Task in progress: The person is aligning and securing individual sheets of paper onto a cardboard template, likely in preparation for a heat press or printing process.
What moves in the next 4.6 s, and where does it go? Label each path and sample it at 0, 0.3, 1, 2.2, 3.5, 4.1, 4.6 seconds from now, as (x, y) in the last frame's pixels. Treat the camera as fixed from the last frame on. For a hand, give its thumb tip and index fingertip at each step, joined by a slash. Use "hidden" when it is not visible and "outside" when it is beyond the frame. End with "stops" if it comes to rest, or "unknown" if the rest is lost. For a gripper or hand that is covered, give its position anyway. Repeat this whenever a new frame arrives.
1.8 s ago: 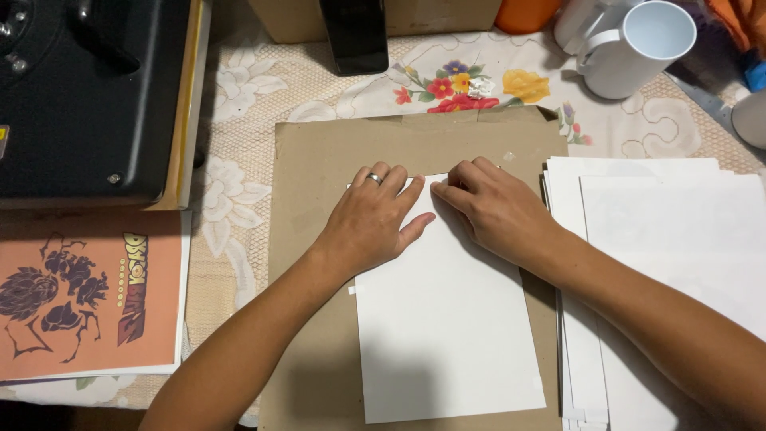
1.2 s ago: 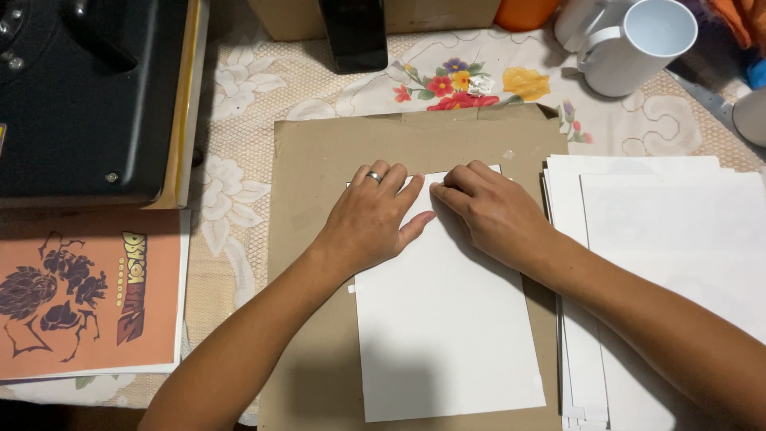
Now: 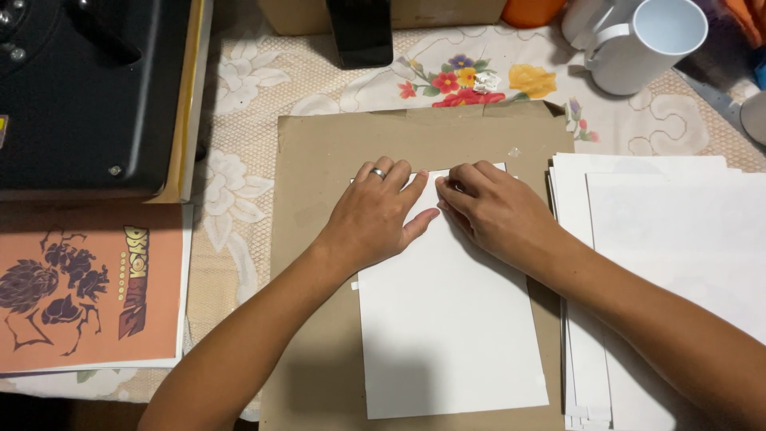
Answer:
left hand: (433, 210)/(426, 177) (434, 209)/(425, 177) (432, 209)/(426, 177) (433, 210)/(419, 175) (489, 227)/(488, 181) (482, 224)/(499, 164) (482, 225)/(494, 178)
right hand: (449, 206)/(446, 197) (450, 208)/(447, 199) (455, 210)/(447, 199) (475, 84)/(494, 76) (516, 190)/(517, 171) (517, 182)/(521, 175) (517, 190)/(518, 166)

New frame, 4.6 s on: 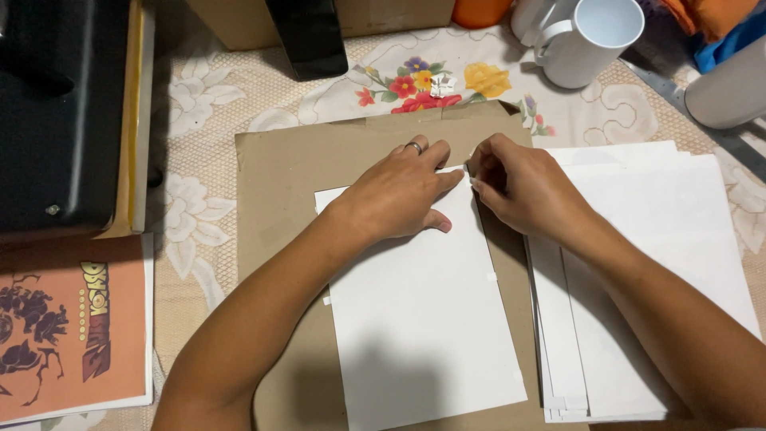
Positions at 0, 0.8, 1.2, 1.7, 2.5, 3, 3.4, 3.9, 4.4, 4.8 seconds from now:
left hand: (448, 226)/(457, 179) (450, 223)/(459, 179) (450, 224)/(458, 180) (450, 223)/(458, 179) (449, 230)/(452, 183) (313, 189)/(318, 181) (307, 225)/(309, 203) (314, 226)/(309, 200) (309, 215)/(321, 211) (303, 221)/(313, 221)
right hand: (481, 189)/(479, 165) (486, 198)/(479, 176) (490, 197)/(495, 187) (494, 186)/(495, 153) (445, 73)/(472, 30) (460, 173)/(452, 156) (358, 241)/(356, 202) (327, 217)/(311, 167) (330, 211)/(303, 165) (328, 214)/(312, 190)

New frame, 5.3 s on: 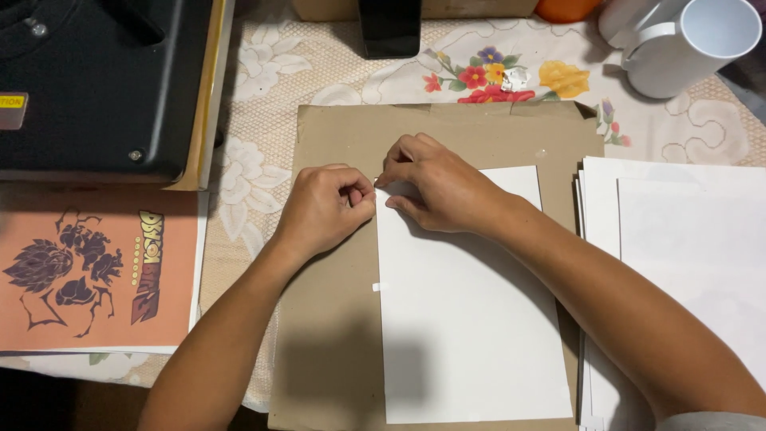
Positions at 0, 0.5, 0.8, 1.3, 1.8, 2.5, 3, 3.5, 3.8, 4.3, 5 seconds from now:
small piece of white tape: hidden hidden hidden (377, 197) (377, 200) (377, 208) (352, 165) (419, 104) hidden hidden hidden
left hand: (366, 198)/(368, 202) (370, 197)/(370, 203) (373, 197)/(366, 206) (374, 198)/(362, 210) (371, 200)/(364, 211) (370, 209)/(372, 216) (347, 177)/(343, 168) (418, 119)/(411, 108) (499, 88)/(503, 88) (507, 89)/(498, 63) (461, 164)/(447, 156)
right hand: (388, 199)/(383, 188) (389, 199)/(384, 188) (389, 198)/(384, 188) (389, 198)/(384, 188) (388, 200)/(383, 188) (389, 199)/(383, 189) (400, 209)/(386, 202) (501, 202)/(506, 201) (496, 200)/(521, 213) (560, 148)/(565, 151) (529, 186)/(535, 156)

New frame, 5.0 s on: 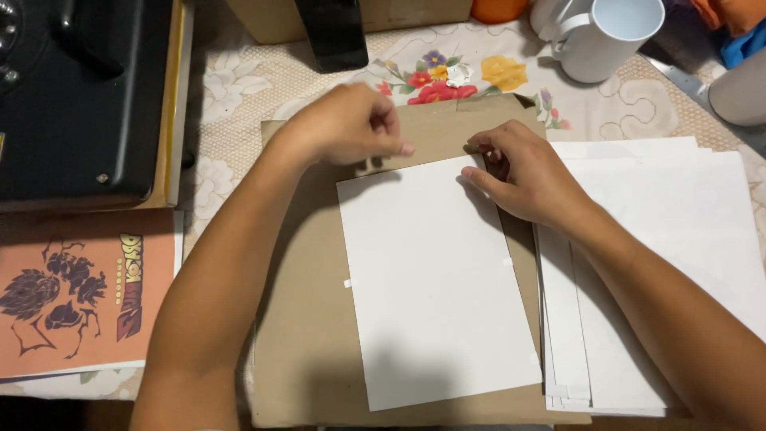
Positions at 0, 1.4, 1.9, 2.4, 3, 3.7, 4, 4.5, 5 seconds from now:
white paper sheet with backing panel: (431, 278) (414, 264) (399, 245) stops
small piece of white tape: (348, 283) hidden hidden hidden hidden (337, 208) (347, 193) (480, 81) (454, 80)
left hand: (401, 157)/(390, 151) (292, 214)/(300, 181) (321, 234)/(324, 220) (322, 234)/(328, 220) (323, 234)/(328, 219) (325, 234)/(329, 222) stops
right hand: (471, 172)/(475, 144) (333, 241)/(331, 242) (328, 207)/(329, 212) (332, 207)/(334, 212) (339, 211)/(342, 213) (341, 211)/(344, 216) (347, 187)/(349, 189) (488, 72)/(487, 75) (461, 73)/(460, 80)

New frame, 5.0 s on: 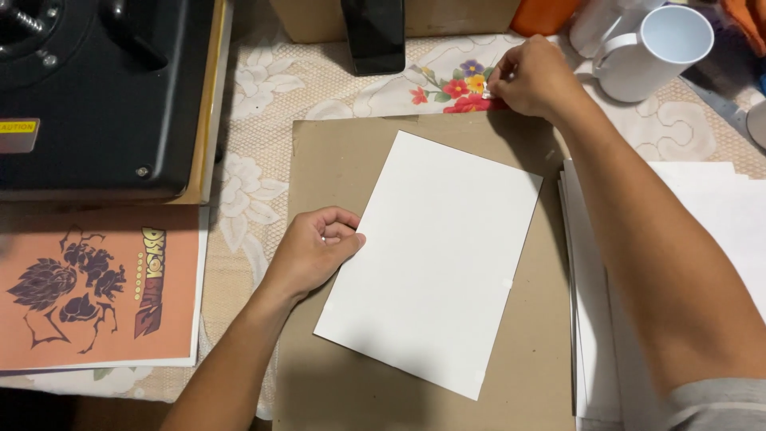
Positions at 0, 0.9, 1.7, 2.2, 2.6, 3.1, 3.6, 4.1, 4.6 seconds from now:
white paper sheet with backing panel: (433, 259) (406, 168) (425, 116) (420, 142) (400, 102) (448, 231) (455, 228) (452, 282) (446, 273)
left hand: (362, 238)/(362, 234) (319, 220)/(303, 184) (362, 231)/(360, 236) (379, 277)/(372, 268) (371, 252)/(370, 254) (322, 201)/(307, 185) (337, 210)/(335, 196) (398, 349)/(402, 344) (469, 399)/(460, 345)
right hand: (498, 84)/(496, 91) (511, 208)/(499, 175) (599, 98)/(594, 85) (538, 88)/(534, 89) (616, 45)/(616, 31) (601, 260)/(579, 257) (569, 267)/(562, 271) (520, 185)/(495, 177) (456, 190)/(419, 172)

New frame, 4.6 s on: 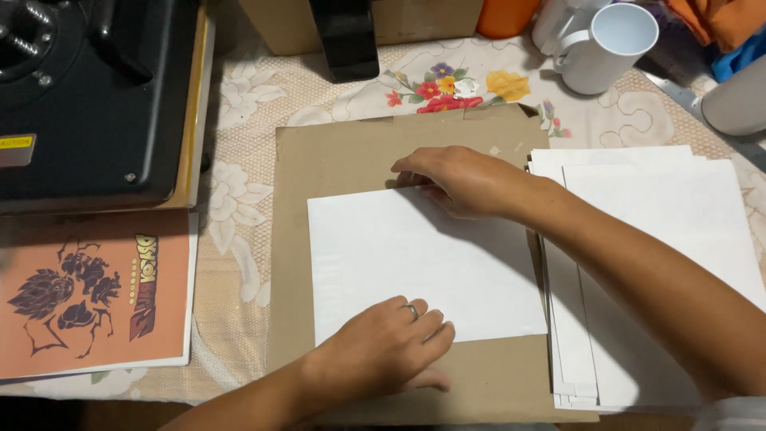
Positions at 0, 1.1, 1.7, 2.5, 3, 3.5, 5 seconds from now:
left hand: (450, 384)/(439, 332) (420, 241)/(398, 208) (420, 243)/(397, 207) (421, 244)/(398, 206) (421, 244)/(396, 209) (421, 244)/(397, 207) (420, 244)/(394, 213)
right hand: (431, 186)/(395, 172) (405, 197)/(415, 196) (420, 190)/(420, 185) (404, 199)/(412, 193) (410, 196)/(415, 190) (407, 197)/(415, 190) (417, 200)/(418, 198)

